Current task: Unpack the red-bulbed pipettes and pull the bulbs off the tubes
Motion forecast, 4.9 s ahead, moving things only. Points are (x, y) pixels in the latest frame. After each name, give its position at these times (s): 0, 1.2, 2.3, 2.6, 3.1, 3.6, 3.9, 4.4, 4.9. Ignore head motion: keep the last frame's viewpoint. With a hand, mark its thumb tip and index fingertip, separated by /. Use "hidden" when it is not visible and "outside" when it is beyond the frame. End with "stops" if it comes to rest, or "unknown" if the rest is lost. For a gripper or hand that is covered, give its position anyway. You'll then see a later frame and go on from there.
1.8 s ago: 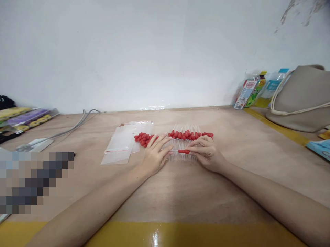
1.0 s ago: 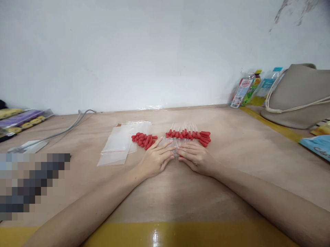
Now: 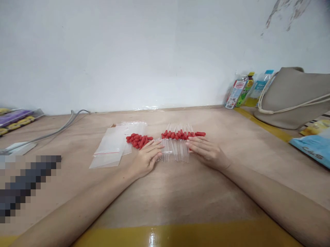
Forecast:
red pipette bulb: (190, 150) (200, 133) hidden hidden hidden hidden hidden hidden hidden
red pipette bulb: hidden hidden (193, 136) (195, 134) (175, 149) (176, 152) (177, 156) (178, 155) (206, 128)
clear pipette tube: hidden hidden hidden hidden (165, 148) (170, 152) (170, 156) (171, 155) (156, 141)
left hand: (162, 155)/(167, 154) (176, 159)/(175, 150) (166, 157)/(169, 150) (167, 156)/(169, 149) (162, 149)/(166, 140) (167, 154)/(170, 151) (167, 157)/(171, 156) (164, 157)/(168, 157) (152, 148)/(158, 142)
right hand: (191, 153)/(184, 148) (204, 132)/(203, 130) (195, 138)/(195, 135) (195, 132)/(195, 132) (182, 151)/(177, 149) (176, 152)/(174, 149) (177, 157)/(175, 155) (185, 158)/(178, 157) (208, 130)/(205, 128)

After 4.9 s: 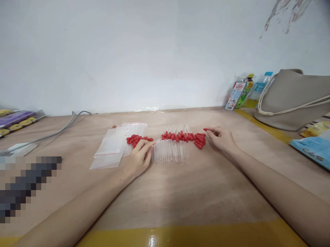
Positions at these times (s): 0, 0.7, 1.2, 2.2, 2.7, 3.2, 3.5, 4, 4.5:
clear pipette tube: (156, 142) (155, 151) hidden hidden hidden hidden hidden hidden hidden
red pipette bulb: hidden (190, 137) (190, 137) (187, 138) (178, 153) (179, 160) (181, 160) (205, 130) (202, 132)
clear pipette tube: hidden hidden hidden hidden (169, 154) (174, 160) (174, 160) (162, 142) hidden
left hand: (152, 149)/(158, 143) (159, 157)/(161, 149) (158, 156)/(161, 148) (160, 152)/(164, 144) (168, 154)/(170, 153) (171, 160)/(174, 160) (169, 160)/(173, 160) (161, 150)/(169, 141) (179, 154)/(182, 157)
right hand: (208, 131)/(205, 130) (207, 131)/(206, 133) (191, 137)/(191, 136) (191, 139)/(186, 136) (183, 161)/(176, 152) (181, 160)/(177, 159) (185, 161)/(179, 160) (205, 130)/(203, 127) (207, 129)/(208, 126)

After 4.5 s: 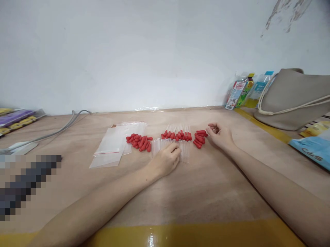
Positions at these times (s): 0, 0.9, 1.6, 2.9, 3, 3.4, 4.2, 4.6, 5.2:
red pipette bulb: (190, 137) (190, 137) (196, 129) (183, 162) (183, 162) (194, 154) (209, 135) (201, 132) hidden
clear pipette tube: hidden hidden (189, 132) (176, 161) (176, 162) (172, 157) (180, 147) hidden hidden
left hand: (178, 153)/(181, 156) (195, 169)/(186, 150) (193, 157)/(183, 149) (171, 162)/(174, 162) (171, 162)/(174, 162) (167, 159)/(170, 159) (177, 153)/(181, 155) (186, 162)/(185, 155) (181, 162)/(187, 157)
right hand: (207, 129)/(208, 126) (188, 139)/(189, 134) (199, 130)/(196, 127) (184, 162)/(179, 160) (185, 163)/(179, 160) (196, 158)/(187, 154) (209, 136)/(207, 129) (203, 131)/(202, 132) (183, 130)/(188, 134)

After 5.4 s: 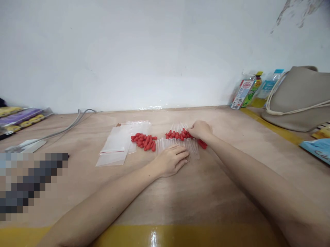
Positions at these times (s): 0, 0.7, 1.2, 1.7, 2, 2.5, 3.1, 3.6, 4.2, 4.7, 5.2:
red pipette bulb: (188, 132) (197, 149) (189, 161) (191, 162) (192, 162) (193, 162) (213, 139) (214, 133) (209, 134) hidden hidden
clear pipette tube: hidden (186, 149) (182, 161) (183, 162) (184, 163) (185, 163) (179, 153) (184, 149) hidden hidden hidden
left hand: (188, 161)/(191, 155) (179, 148)/(186, 142) (176, 161)/(180, 160) (177, 163)/(181, 163) (177, 163)/(181, 162) (178, 165)/(181, 162) (171, 154)/(176, 153) (179, 150)/(184, 150) (196, 164)/(193, 158) (197, 165)/(190, 155) (198, 168)/(189, 153)
right hand: (190, 130)/(193, 132) (196, 150)/(196, 149) (189, 163)/(187, 159) (194, 165)/(187, 161) (198, 165)/(189, 161) (202, 165)/(191, 162) (215, 138)/(211, 132) (213, 135)/(213, 132) (216, 133)/(214, 131) (198, 126)/(203, 127) (195, 127)/(199, 128)

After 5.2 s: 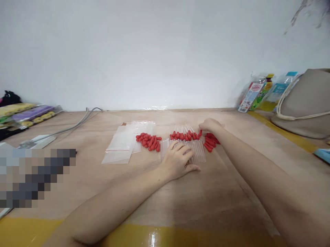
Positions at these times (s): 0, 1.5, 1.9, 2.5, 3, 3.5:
red pipette bulb: (200, 134) (196, 167) (197, 168) (199, 167) (208, 163) (222, 138)
clear pipette tube: hidden (187, 164) (188, 166) (189, 166) (191, 163) (188, 147)
left hand: (202, 171)/(194, 155) (184, 167)/(186, 165) (183, 169)/(186, 167) (182, 169)/(185, 168) (180, 166)/(184, 163) (186, 147)/(191, 146)
right hand: (200, 129)/(204, 130) (196, 166)/(192, 164) (198, 168)/(193, 165) (201, 167)/(197, 164) (209, 164)/(202, 159) (221, 139)/(218, 134)

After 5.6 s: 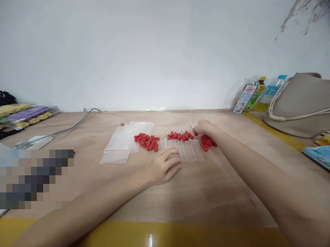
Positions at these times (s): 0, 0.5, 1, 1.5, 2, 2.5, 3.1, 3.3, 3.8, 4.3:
red pipette bulb: (195, 133) (192, 157) (185, 161) (187, 164) (200, 157) (220, 133) (215, 139) (212, 139) hidden hidden
clear pipette tube: (192, 126) (183, 157) (180, 160) (180, 163) (172, 157) (182, 145) hidden hidden hidden hidden
left hand: (179, 166)/(181, 162) (176, 161)/(182, 150) (178, 162)/(181, 158) (177, 165)/(179, 163) (169, 162)/(173, 159) (175, 149)/(182, 148) (201, 162)/(195, 154) (195, 163)/(192, 156) (175, 163)/(176, 162) (175, 164)/(176, 163)
right hand: (195, 130)/(197, 131) (193, 158)/(189, 154) (186, 162)/(181, 157) (190, 165)/(184, 162) (202, 159)/(196, 155) (219, 135)/(217, 133) (216, 140)/(216, 138) (214, 142)/(215, 142) (209, 132)/(208, 134) (190, 136)/(195, 136)

